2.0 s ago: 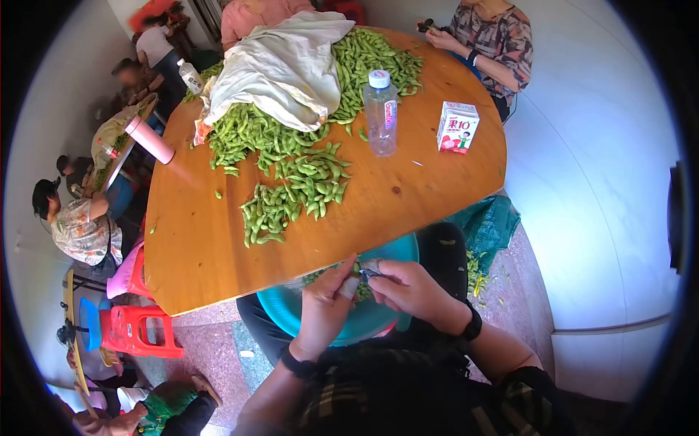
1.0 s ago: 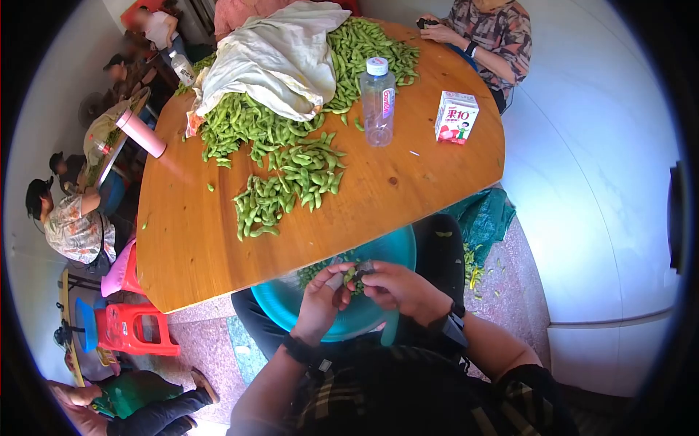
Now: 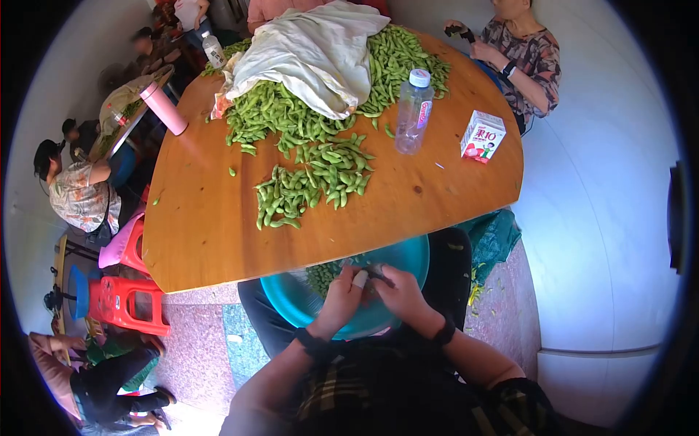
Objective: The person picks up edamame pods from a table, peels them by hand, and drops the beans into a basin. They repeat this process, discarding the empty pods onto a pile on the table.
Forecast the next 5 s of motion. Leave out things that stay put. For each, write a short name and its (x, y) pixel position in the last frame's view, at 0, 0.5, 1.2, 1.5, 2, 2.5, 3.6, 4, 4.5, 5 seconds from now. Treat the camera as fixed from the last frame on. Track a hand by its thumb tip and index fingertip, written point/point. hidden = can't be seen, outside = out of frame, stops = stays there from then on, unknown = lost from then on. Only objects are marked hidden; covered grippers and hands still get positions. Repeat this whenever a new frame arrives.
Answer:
green edamame pod: (368, 276) (365, 278) (358, 272) (368, 272) (404, 266) hidden hidden hidden hidden hidden
green edamame pod: hidden hidden hidden hidden hidden (262, 209) (372, 276) (366, 281) stops
left hand: (363, 275)/(366, 275) (358, 279)/(362, 276) (350, 266)/(352, 261) (363, 279)/(366, 276) (363, 292)/(367, 290) (268, 216)/(261, 209) (369, 291)/(368, 271) (365, 290)/(362, 276) (364, 293)/(364, 283) (357, 282)/(366, 275)
right hand: (376, 278)/(371, 274) (376, 278)/(369, 277) (368, 279)/(377, 283) (374, 273)/(385, 273) (413, 272)/(421, 272) (468, 281)/(467, 276) (384, 292)/(379, 284) (377, 292)/(377, 297) (376, 291)/(378, 300) (383, 282)/(377, 286)

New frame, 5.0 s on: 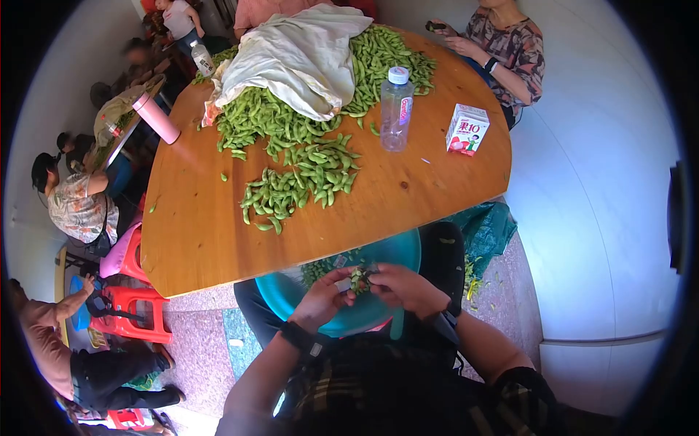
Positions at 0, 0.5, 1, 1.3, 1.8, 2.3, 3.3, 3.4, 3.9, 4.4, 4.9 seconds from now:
green edamame pod: (359, 279) (359, 276) (356, 270) (353, 272) (357, 282) (464, 246) hidden hidden hidden hidden hidden
green edamame pod: hidden hidden hidden hidden hidden hidden (279, 185) (278, 186) (345, 253) (354, 268) (360, 278)
left hand: (348, 279)/(357, 272) (352, 276)/(357, 269) (352, 268)/(360, 258) (346, 276)/(356, 259) (352, 285)/(359, 278) (320, 281)/(320, 269) (287, 186)/(279, 186) (286, 187)/(279, 188) (342, 269)/(345, 245) (353, 279)/(352, 256) (347, 280)/(358, 267)
right hand: (373, 277)/(367, 281) (365, 279)/(366, 282) (362, 275)/(362, 271) (361, 277)/(361, 272) (361, 288)/(360, 283) (481, 259)/(477, 256) (385, 275)/(381, 263) (380, 274)/(374, 263) (361, 263)/(364, 277) (365, 277)/(362, 273) (374, 278)/(365, 281)

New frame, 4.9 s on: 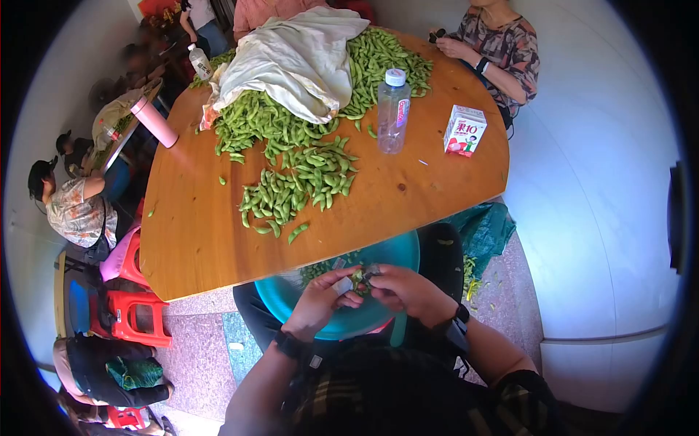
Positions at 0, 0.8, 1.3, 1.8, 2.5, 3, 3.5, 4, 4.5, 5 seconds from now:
green edamame pod: hidden hidden hidden hidden (329, 247) (353, 270) (351, 278) (356, 279) stops
left hand: (347, 282)/(358, 269) (339, 279)/(353, 278) (344, 286)/(353, 285) (293, 230)/(289, 226) (325, 248)/(333, 245) (344, 270)/(348, 264) (340, 273)/(347, 268) (348, 289)/(347, 277) (343, 287)/(343, 279) (341, 287)/(348, 278)
right hand: (373, 280)/(365, 283) (357, 284)/(354, 280) (360, 283)/(358, 283) (474, 265)/(474, 267) (368, 263)/(364, 271) (364, 281)/(369, 294) (362, 285)/(357, 286) (366, 288)/(363, 285) (364, 294)/(364, 293) (367, 291)/(368, 290)

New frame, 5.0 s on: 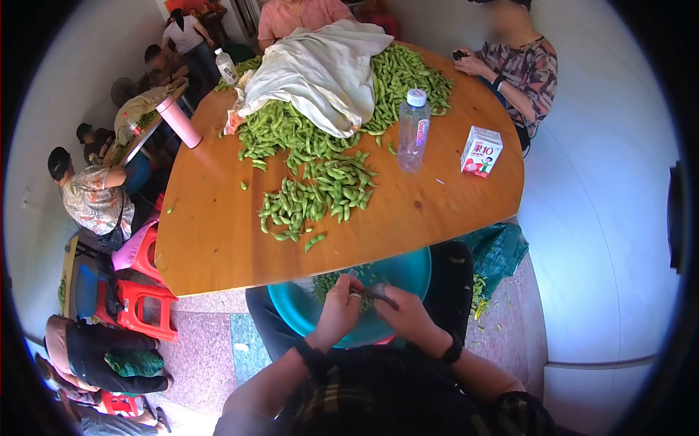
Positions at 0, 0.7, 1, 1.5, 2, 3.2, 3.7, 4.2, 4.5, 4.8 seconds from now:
green edamame pod: hidden hidden hidden hidden (354, 208) (371, 292) (367, 290) (363, 288) (422, 267) hidden
left hand: (352, 297)/(359, 289) (342, 199)/(336, 197) (349, 199)/(352, 191) (342, 213)/(344, 210) (355, 213)/(358, 210) (364, 300)/(370, 281) (359, 290)/(371, 289) (365, 296)/(370, 284) (348, 292)/(350, 287) (356, 241)/(354, 230)
right hand: (377, 303)/(378, 302) (477, 287)/(479, 291) (464, 284)/(467, 286) (442, 282)/(442, 276) (427, 285)/(427, 280) (379, 299)/(375, 305) (378, 297)/(379, 297) (373, 292)/(368, 284) (431, 276)/(428, 268) (476, 283)/(478, 287)

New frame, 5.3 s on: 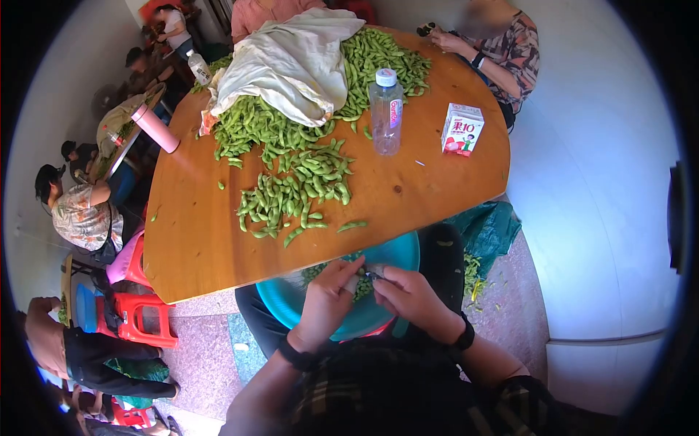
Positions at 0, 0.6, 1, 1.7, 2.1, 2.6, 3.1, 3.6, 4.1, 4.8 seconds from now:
left hand: (356, 283)/(361, 259) (357, 294)/(359, 273) (353, 295)/(357, 273) (349, 283)/(358, 271) (351, 285)/(358, 268) (344, 277)/(352, 270) (347, 275)/(354, 265) (352, 285)/(356, 264) (352, 289)/(361, 270) (350, 281)/(361, 272)
right hand: (377, 283)/(381, 295) (369, 292)/(369, 295) (367, 295)/(367, 298) (368, 286)/(371, 288) (369, 284)/(368, 286) (360, 286)/(366, 290) (372, 277)/(374, 275) (363, 285)/(366, 295) (365, 288)/(362, 294) (363, 286)/(368, 286)

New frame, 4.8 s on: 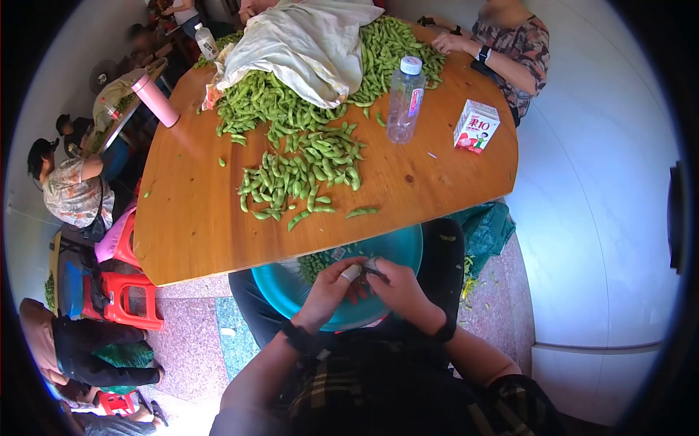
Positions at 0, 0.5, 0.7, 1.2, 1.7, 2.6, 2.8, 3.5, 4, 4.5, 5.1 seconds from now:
short green edamame pod: (363, 272) (365, 267) (443, 237) hidden hidden hidden hidden hidden hidden hidden hidden
curved green edamame pod: (298, 219) (298, 219) (298, 219) (346, 243) (365, 274) (357, 270) (356, 272) (363, 270) (375, 260) (365, 272) (358, 280)
left hand: (356, 270)/(367, 262) (349, 279)/(360, 268) (335, 282)/(339, 275) (344, 251)/(347, 242) (362, 281)/(370, 256) (354, 276)/(354, 257) (351, 272)/(351, 262) (354, 272)/(358, 269) (347, 275)/(351, 273) (356, 279)/(355, 273) (346, 289)/(349, 282)
right hand: (369, 276)/(374, 276) (379, 265)/(378, 260) (453, 249)/(452, 247) (399, 265)/(392, 263) (378, 283)/(379, 292) (364, 278)/(361, 277) (362, 277)/(358, 276) (372, 272)/(368, 265) (386, 265)/(382, 263) (366, 278)/(371, 284) (356, 286)/(361, 294)

